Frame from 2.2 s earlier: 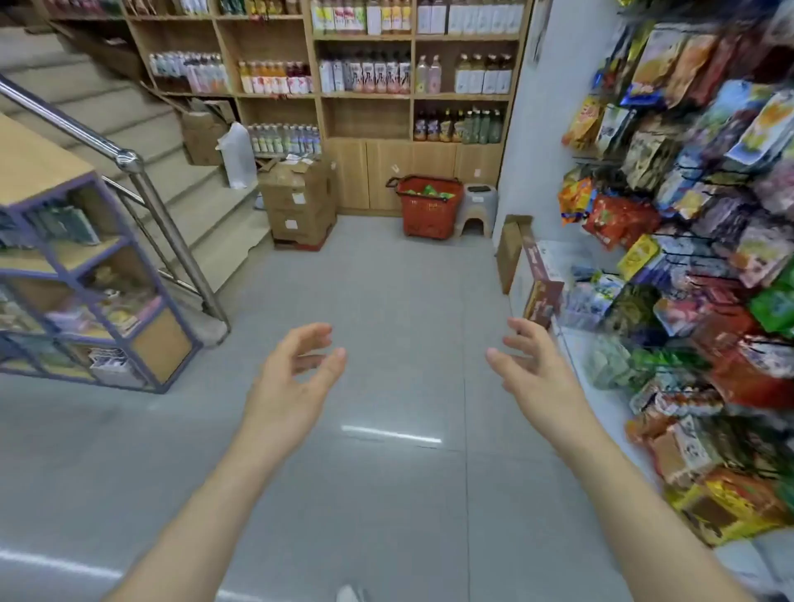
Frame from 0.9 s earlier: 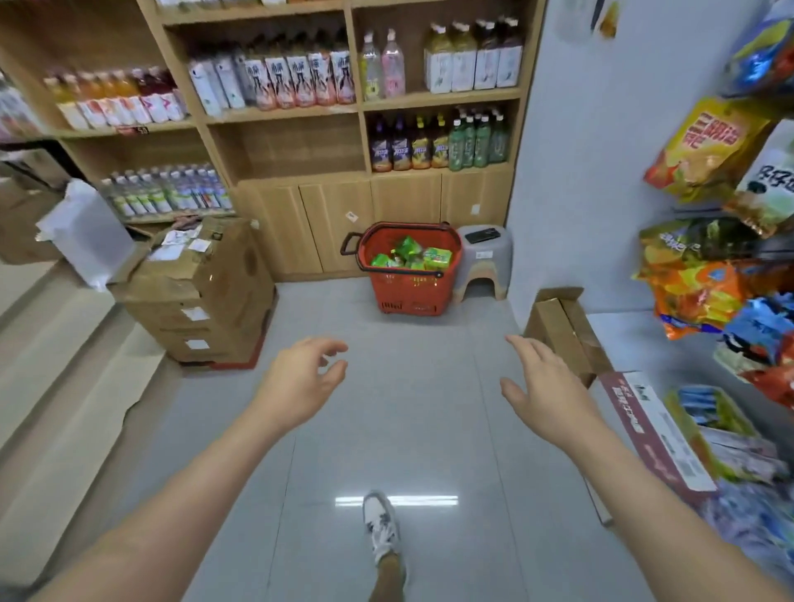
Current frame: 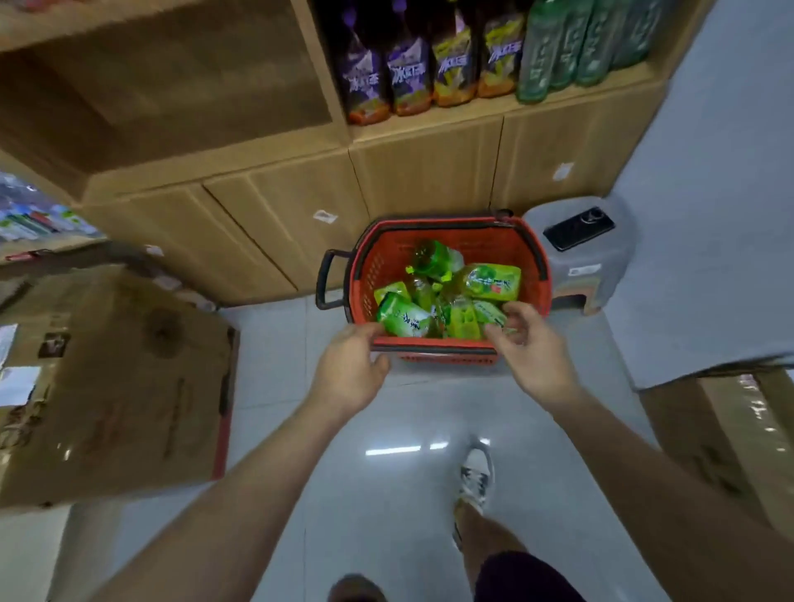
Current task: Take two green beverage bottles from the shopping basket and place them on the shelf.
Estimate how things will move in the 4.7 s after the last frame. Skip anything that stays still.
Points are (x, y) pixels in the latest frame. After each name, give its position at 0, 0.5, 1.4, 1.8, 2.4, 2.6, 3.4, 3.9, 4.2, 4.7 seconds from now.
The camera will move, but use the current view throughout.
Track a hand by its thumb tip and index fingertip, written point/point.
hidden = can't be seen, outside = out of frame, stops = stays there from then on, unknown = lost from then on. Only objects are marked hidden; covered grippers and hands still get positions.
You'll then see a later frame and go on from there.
large green tea bottle with white-green label: (403, 318) (406, 312) (391, 286) (269, 182) (207, 125) (201, 120) hidden hidden hidden (196, 111)
large green plum tea bottle: (462, 319) (446, 304) (456, 272) (342, 198) (244, 124) (229, 109) hidden hidden hidden (229, 105)
large green tea bottle with white-green label: (434, 261) (434, 261) (434, 261) (434, 261) (434, 261) (434, 261) (434, 261) (441, 258) (445, 264) (321, 216)
large green plum tea bottle: (488, 282) (488, 282) (488, 282) (488, 282) (488, 282) (488, 282) (488, 282) (488, 282) (487, 288) (446, 265)
left hand: (386, 355)/(384, 331) (405, 318)/(409, 288) (371, 300)/(396, 257) (281, 225)/(234, 172) (219, 153)/(180, 124) (222, 156)/(188, 132) (374, 265)/(383, 255) (436, 275)/(433, 234) (442, 277)/(441, 244) (324, 234)/(308, 195)
right hand: (483, 327)/(498, 308) (426, 288)/(462, 276) (458, 248)/(485, 247) (334, 171)/(349, 159) (207, 109)/(236, 73) (212, 111)/(230, 72) (408, 251)/(416, 251) (441, 278)/(447, 238) (467, 295)/(476, 257) (411, 259)/(442, 223)

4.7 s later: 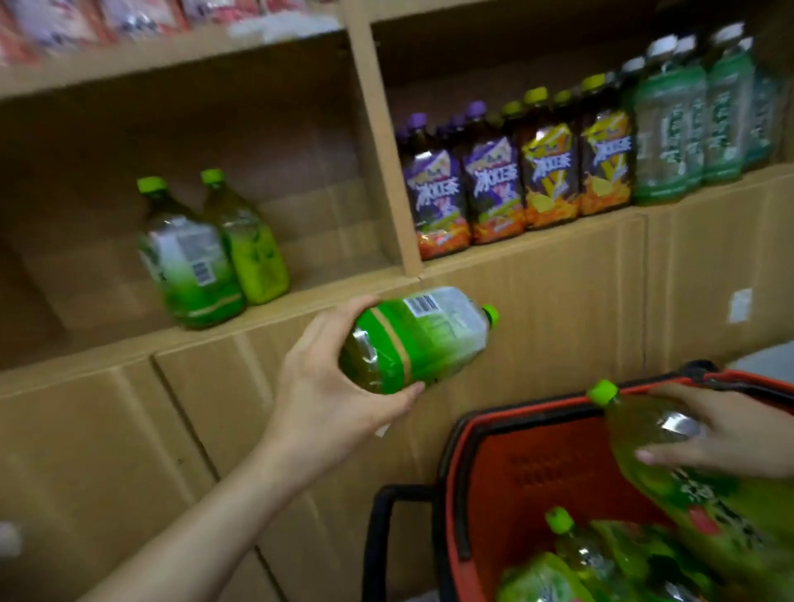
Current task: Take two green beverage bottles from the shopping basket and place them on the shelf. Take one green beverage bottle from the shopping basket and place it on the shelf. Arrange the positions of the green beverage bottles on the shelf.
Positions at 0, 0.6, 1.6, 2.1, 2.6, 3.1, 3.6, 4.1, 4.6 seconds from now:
large green tea bottle with white-green label: (416, 338) (86, 256) (82, 291) (103, 290) stops
large green plum tea bottle: (695, 484) (294, 245) stops
slim green plum tea bottle: hidden hidden hidden hidden (608, 584) (572, 370) (342, 224) (355, 217) (354, 214)
left hand: (419, 392)/(382, 298) (116, 299)/(31, 239) (130, 308)/(54, 298) (277, 394)/(285, 374) (543, 520)/(556, 513) (597, 466)/(555, 401) (313, 276)/(311, 250) (243, 267)/(244, 233) (155, 260)/(138, 213)
right hand: (638, 459)/(631, 387) (231, 201)/(301, 180) (59, 298)/(69, 246) (368, 337)/(374, 352) (539, 525)/(550, 509) (583, 253)/(584, 238) (293, 230)/(341, 170) (316, 214)/(353, 178) (187, 303)/(208, 242)

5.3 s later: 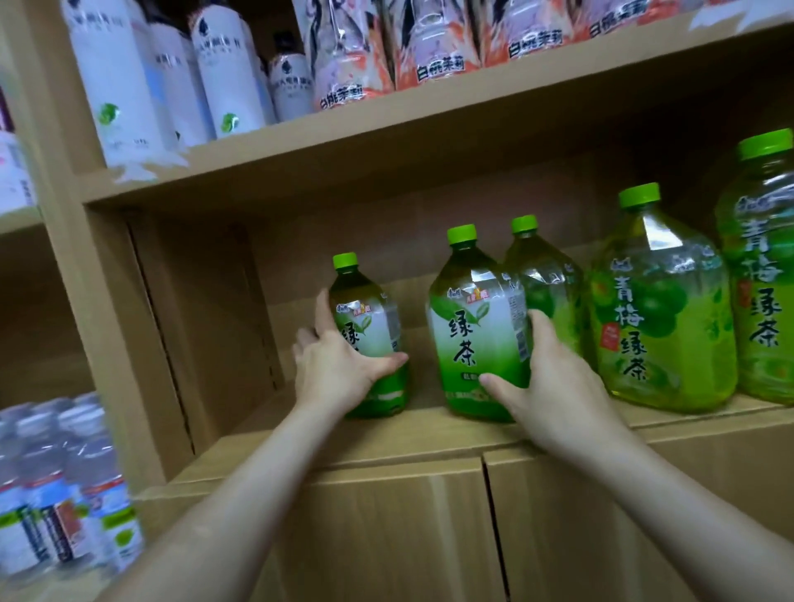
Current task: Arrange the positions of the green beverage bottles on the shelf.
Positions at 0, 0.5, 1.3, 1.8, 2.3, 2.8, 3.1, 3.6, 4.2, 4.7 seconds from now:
large green tea bottle with white-green label: (478, 333) (401, 334) (334, 334) (319, 328) (304, 322) hidden hidden hidden (300, 334) (300, 334)
large green plum tea bottle: (547, 304) (547, 304) (547, 304) (547, 304) (547, 304) (547, 304) (547, 304) (547, 304) (547, 304) (521, 319)
large green tea bottle with white-green label: (366, 344) (334, 343) (287, 356) (302, 351) (281, 354) (274, 354) (272, 354) (278, 352) (268, 357) (268, 357)
large green plum tea bottle: (661, 313) (661, 313) (661, 313) (661, 313) (661, 313) (661, 313) (661, 313) (661, 313) (661, 313) (632, 316)
left hand: (408, 355)/(322, 288) (360, 365)/(295, 290) (308, 376)/(254, 299) (292, 372)/(277, 282) (281, 362)/(283, 291) (323, 349)/(324, 322) (330, 337)/(321, 324) (309, 366)/(294, 304) (528, 309)/(472, 251) (555, 321)/(491, 247)
right hand: (476, 373)/(526, 303) (400, 367)/(433, 318) (332, 371)/(346, 315) (274, 360)/(307, 314) (281, 346)/(306, 313) (349, 331)/(359, 310) (324, 336)/(334, 320) (298, 341)/(309, 318) (564, 257)/(588, 194) (581, 314)/(648, 214)

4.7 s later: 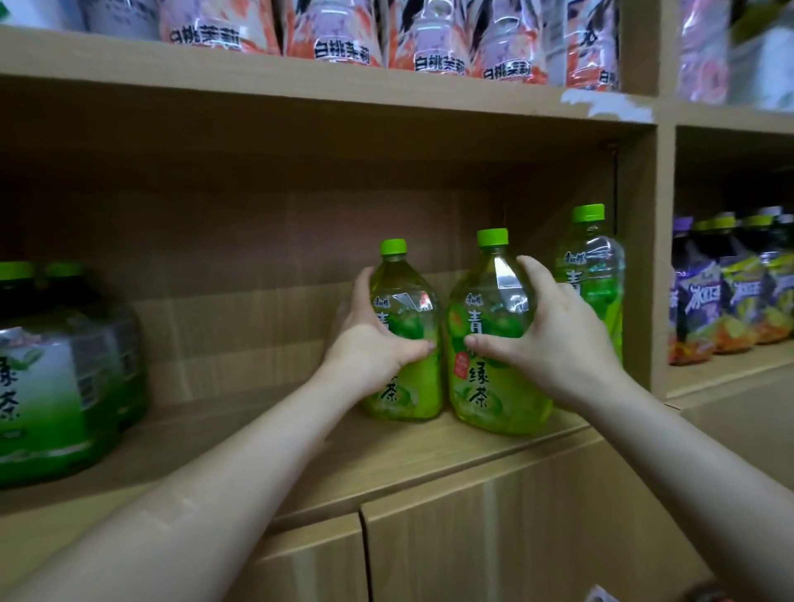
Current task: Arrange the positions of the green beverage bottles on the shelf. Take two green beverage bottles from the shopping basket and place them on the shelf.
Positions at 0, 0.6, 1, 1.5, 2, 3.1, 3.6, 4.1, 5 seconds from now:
large green plum tea bottle: (399, 341) (239, 348) (234, 346) (225, 341) stops
large green plum tea bottle: (499, 344) (332, 340) (311, 333) (302, 328) stops
slim green plum tea bottle: (592, 292) (592, 292) (592, 292) (592, 292) (598, 312) (490, 293) stops
left hand: (433, 345)/(374, 263) (280, 341)/(227, 266) (260, 357)/(228, 272) (319, 332)/(318, 281) (532, 388)/(525, 322) (513, 324)/(477, 312) (640, 321)/(648, 313) outside outside
right hand: (460, 341)/(517, 252) (314, 339)/(348, 276) (305, 340)/(333, 287) (389, 290)/(408, 223) (554, 317)/(615, 230) (602, 350)/(601, 314) (680, 387)/(679, 375) outside outside

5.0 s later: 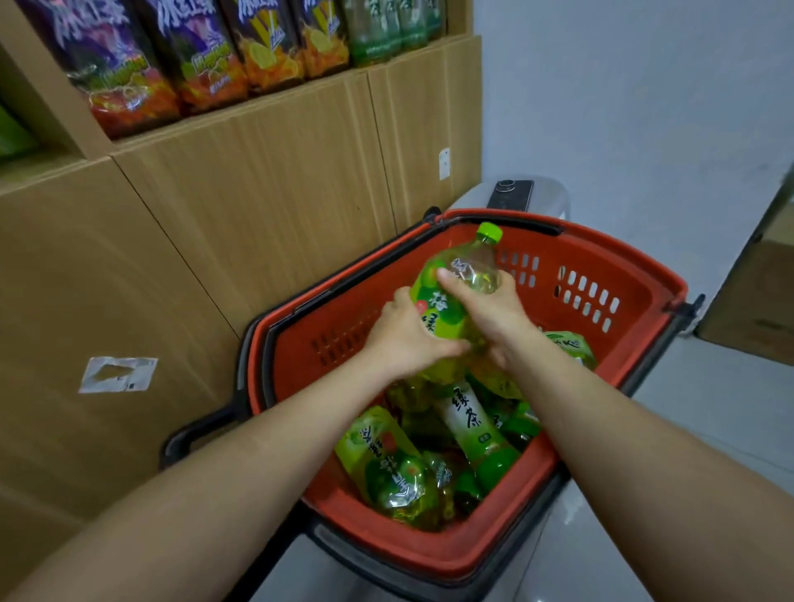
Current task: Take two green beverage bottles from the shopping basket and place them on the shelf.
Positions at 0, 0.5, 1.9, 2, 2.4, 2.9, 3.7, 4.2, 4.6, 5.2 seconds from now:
large green plum tea bottle: (454, 298) (532, 290) outside outside outside outside outside outside outside outside
slim green tea bottle with white-green label: (471, 428) (474, 417) outside outside outside outside outside outside outside outside
left hand: (477, 340)/(429, 304) (485, 361)/(424, 356) outside outside unknown
right hand: (434, 270)/(478, 269) (524, 228)/(584, 228) outside outside outside outside outside outside outside outside

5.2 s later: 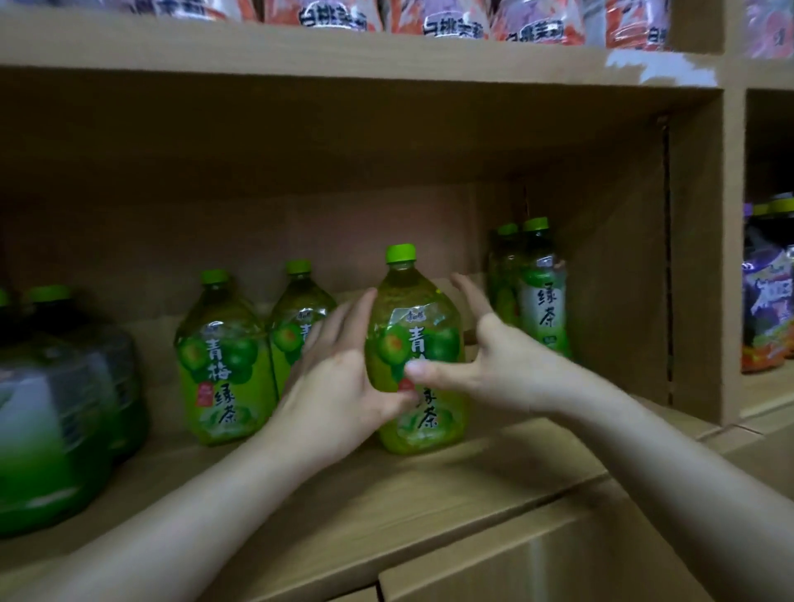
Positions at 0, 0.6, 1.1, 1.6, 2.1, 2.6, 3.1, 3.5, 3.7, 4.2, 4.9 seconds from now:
large green plum tea bottle: (413, 360) (393, 337) (388, 328) stops
large tea bottle with pale green label: hidden hidden hidden hidden outside outside outside outside outside outside (585, 379)
left hand: (413, 394)/(377, 282) (312, 381)/(285, 297) (322, 366)/(300, 295) outside outside outside outside outside outside outside (541, 376)/(417, 285)
right hand: (395, 370)/(448, 265) (353, 361)/(396, 269) (405, 351)/(414, 291) outside outside outside outside outside outside outside outside

